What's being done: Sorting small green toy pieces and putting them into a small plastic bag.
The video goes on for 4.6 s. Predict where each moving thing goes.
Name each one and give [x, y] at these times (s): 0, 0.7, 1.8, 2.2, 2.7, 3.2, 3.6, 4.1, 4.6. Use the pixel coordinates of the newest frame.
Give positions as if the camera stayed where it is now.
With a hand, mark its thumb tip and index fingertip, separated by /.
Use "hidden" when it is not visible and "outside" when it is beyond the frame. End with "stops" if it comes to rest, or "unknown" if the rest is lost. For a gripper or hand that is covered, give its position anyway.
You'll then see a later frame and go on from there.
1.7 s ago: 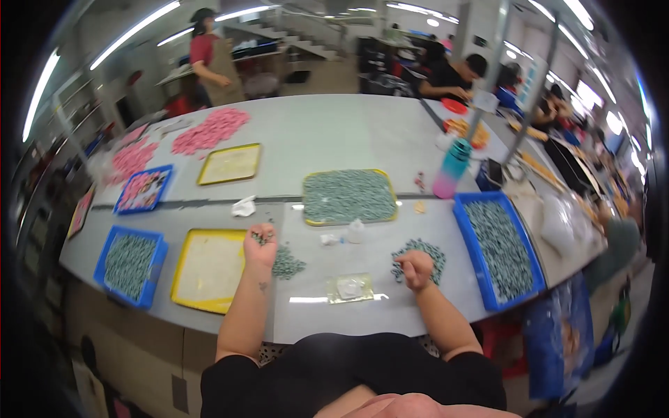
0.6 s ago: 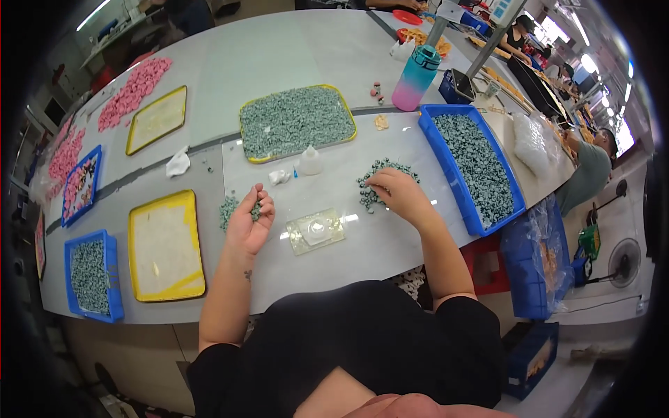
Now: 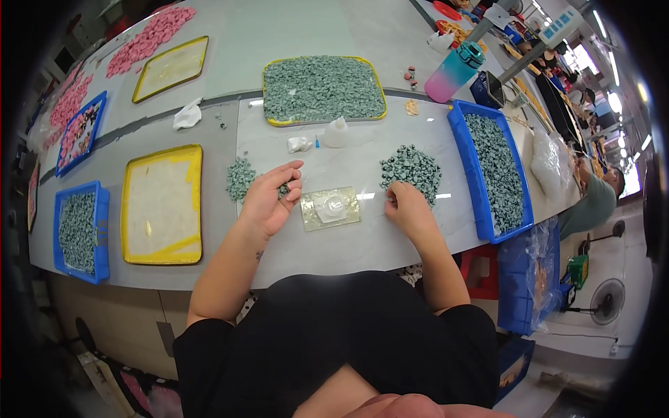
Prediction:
handful of light green toy pieces: [283, 190] hidden hidden hidden hidden [278, 177] [286, 187] stops
small green toy piece: hidden hidden [316, 202] [345, 191] [348, 170] [343, 167] [328, 173] [318, 175] [323, 178]
left hand: [290, 169]/[300, 164] [294, 185]/[301, 190] [289, 189]/[298, 184] [282, 185]/[288, 184] [287, 161]/[291, 160] [293, 164]/[300, 165] [301, 175]/[309, 180] [301, 180]/[309, 178] [301, 179]/[302, 186]
right hand: [389, 201]/[390, 194] [344, 207]/[343, 198] [332, 215]/[319, 201] [349, 196]/[347, 191] [354, 173]/[351, 171] [347, 171]/[346, 169] [338, 181]/[333, 173] [330, 183]/[323, 173] [325, 184]/[326, 181]

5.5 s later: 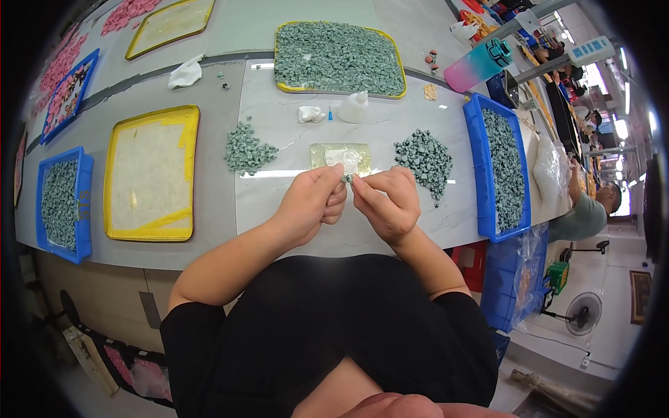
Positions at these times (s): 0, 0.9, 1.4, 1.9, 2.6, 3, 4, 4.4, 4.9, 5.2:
small green toy piece: [348, 179] [349, 194] hidden hidden hidden hidden hidden hidden hidden hidden
small green toy piece: hidden hidden [397, 158] [346, 185] [359, 165] [350, 161] [364, 169] [350, 182] [343, 186] [345, 187]
left hand: [340, 165]/[331, 190] [345, 179]/[339, 199] [332, 168]/[341, 174] [342, 178]/[347, 192] [338, 184]/[341, 191] [329, 176]/[338, 186] [336, 171]/[339, 176] [336, 171]/[334, 190] [336, 175]/[337, 192] [338, 179]/[338, 193]
right hand: [358, 187]/[358, 181] [395, 161]/[391, 152] [398, 164]/[395, 154] [356, 194]/[354, 185] [370, 181]/[364, 167] [365, 178]/[356, 162] [365, 177]/[369, 170] [360, 188]/[360, 185] [346, 198]/[349, 189] [346, 199]/[351, 191]

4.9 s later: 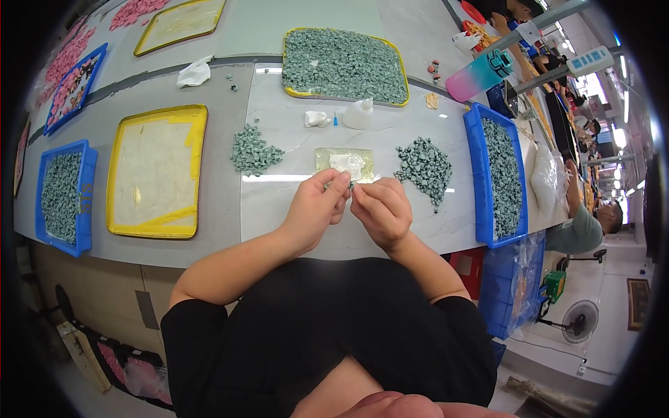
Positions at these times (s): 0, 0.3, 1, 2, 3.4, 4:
handful of light green toy pieces: [327, 186] [328, 187] [339, 194] [331, 183] hidden hidden
small green toy piece: hidden hidden [401, 166] [367, 164] [350, 179] [356, 183]
left hand: [345, 175]/[346, 191] [347, 179]/[346, 192] [345, 179]/[353, 185] [351, 180]/[352, 177] [340, 170]/[343, 184] [347, 175]/[346, 188]
right hand: [354, 197]/[357, 188] [354, 197]/[359, 189] [399, 172]/[396, 163] [377, 178]/[373, 165] [356, 190]/[358, 181] [358, 191]/[364, 187]

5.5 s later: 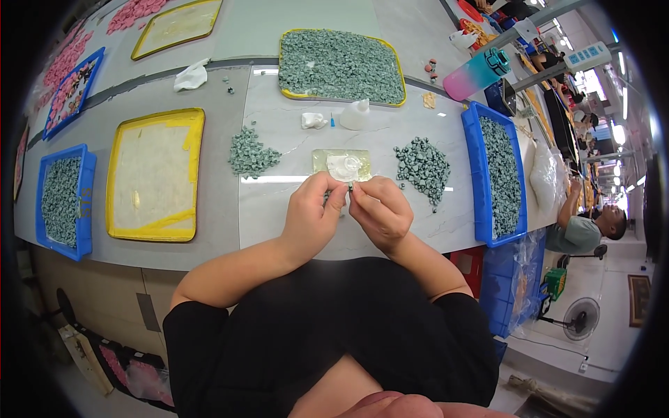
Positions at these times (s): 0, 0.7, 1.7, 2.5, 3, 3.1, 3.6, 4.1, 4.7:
small green toy piece: [349, 188] [356, 184] [355, 186] [350, 204] stops
small dark green toy piece: hidden hidden hidden [402, 176] [363, 187] [360, 186] [363, 187] [361, 165] [359, 161]
left hand: [345, 187]/[339, 191] [345, 181]/[346, 191] [348, 188]/[345, 195] [342, 186]/[348, 187] [354, 185]/[362, 193] [354, 182]/[363, 191] [357, 184]/[358, 189] [344, 185]/[349, 186] [332, 174]/[343, 173]
right hand: [352, 194]/[355, 186] [361, 195]/[361, 180] [363, 194]/[360, 181] [405, 184]/[402, 175] [374, 192]/[370, 181] [369, 192]/[366, 182] [371, 194]/[369, 183] [373, 179]/[366, 167] [365, 175]/[361, 164]

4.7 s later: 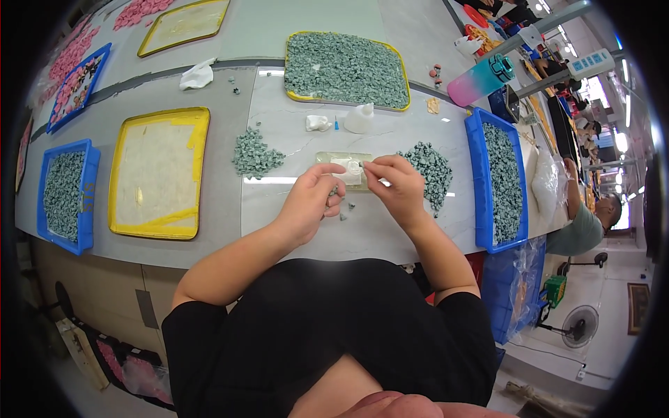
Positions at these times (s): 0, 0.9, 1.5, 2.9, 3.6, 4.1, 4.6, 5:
handful of light green toy pieces: [332, 192] [332, 197] [331, 200] hidden [327, 198] [310, 182] [315, 205] [320, 200]
small dark green toy piece: [362, 164] [367, 168] [368, 171] [417, 181] [371, 159] [357, 164] [356, 166] [340, 178]
left hand: [335, 177]/[345, 176] [345, 179]/[354, 182] [343, 178]/[349, 179] [393, 217]/[388, 222] [331, 178]/[336, 193] [328, 172]/[337, 169] [327, 169]/[335, 177] [329, 170]/[331, 189]
right hand: [367, 178]/[364, 168] [374, 176]/[374, 167] [375, 179]/[374, 170] [422, 189]/[423, 181] [379, 164]/[376, 160] [365, 173]/[363, 164] [365, 174]/[363, 165] [351, 190]/[349, 176]

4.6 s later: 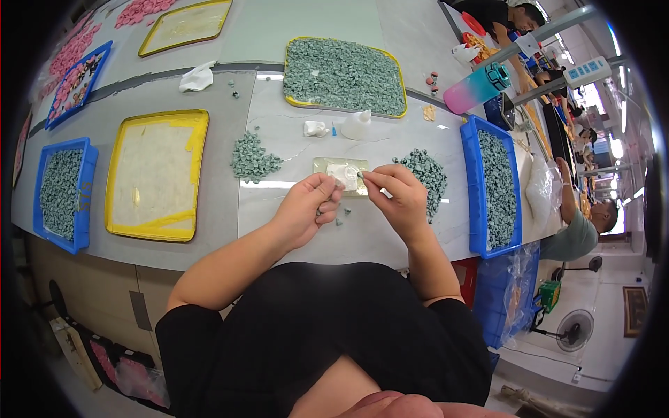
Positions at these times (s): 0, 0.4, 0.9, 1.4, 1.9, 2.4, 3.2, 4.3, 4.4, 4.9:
small dark green toy piece: [361, 175] [345, 185] [340, 188] [340, 194] [347, 194] [350, 200] [357, 201] hidden hidden hidden
left hand: [332, 177]/[339, 185] [334, 178]/[335, 197] [333, 181]/[337, 197] [332, 184]/[337, 200] [338, 188]/[340, 200] [339, 187]/[345, 208] [348, 203]/[348, 215] [302, 151]/[306, 160] [305, 163]/[302, 167] [302, 196]/[299, 185]
right hand: [368, 182]/[367, 173] [355, 198]/[354, 184] [351, 202]/[347, 187] [349, 204]/[346, 194] [352, 202]/[352, 189] [355, 209]/[355, 194] [363, 207]/[363, 199] [388, 197]/[381, 187] [384, 189]/[377, 179] [324, 139]/[316, 131]

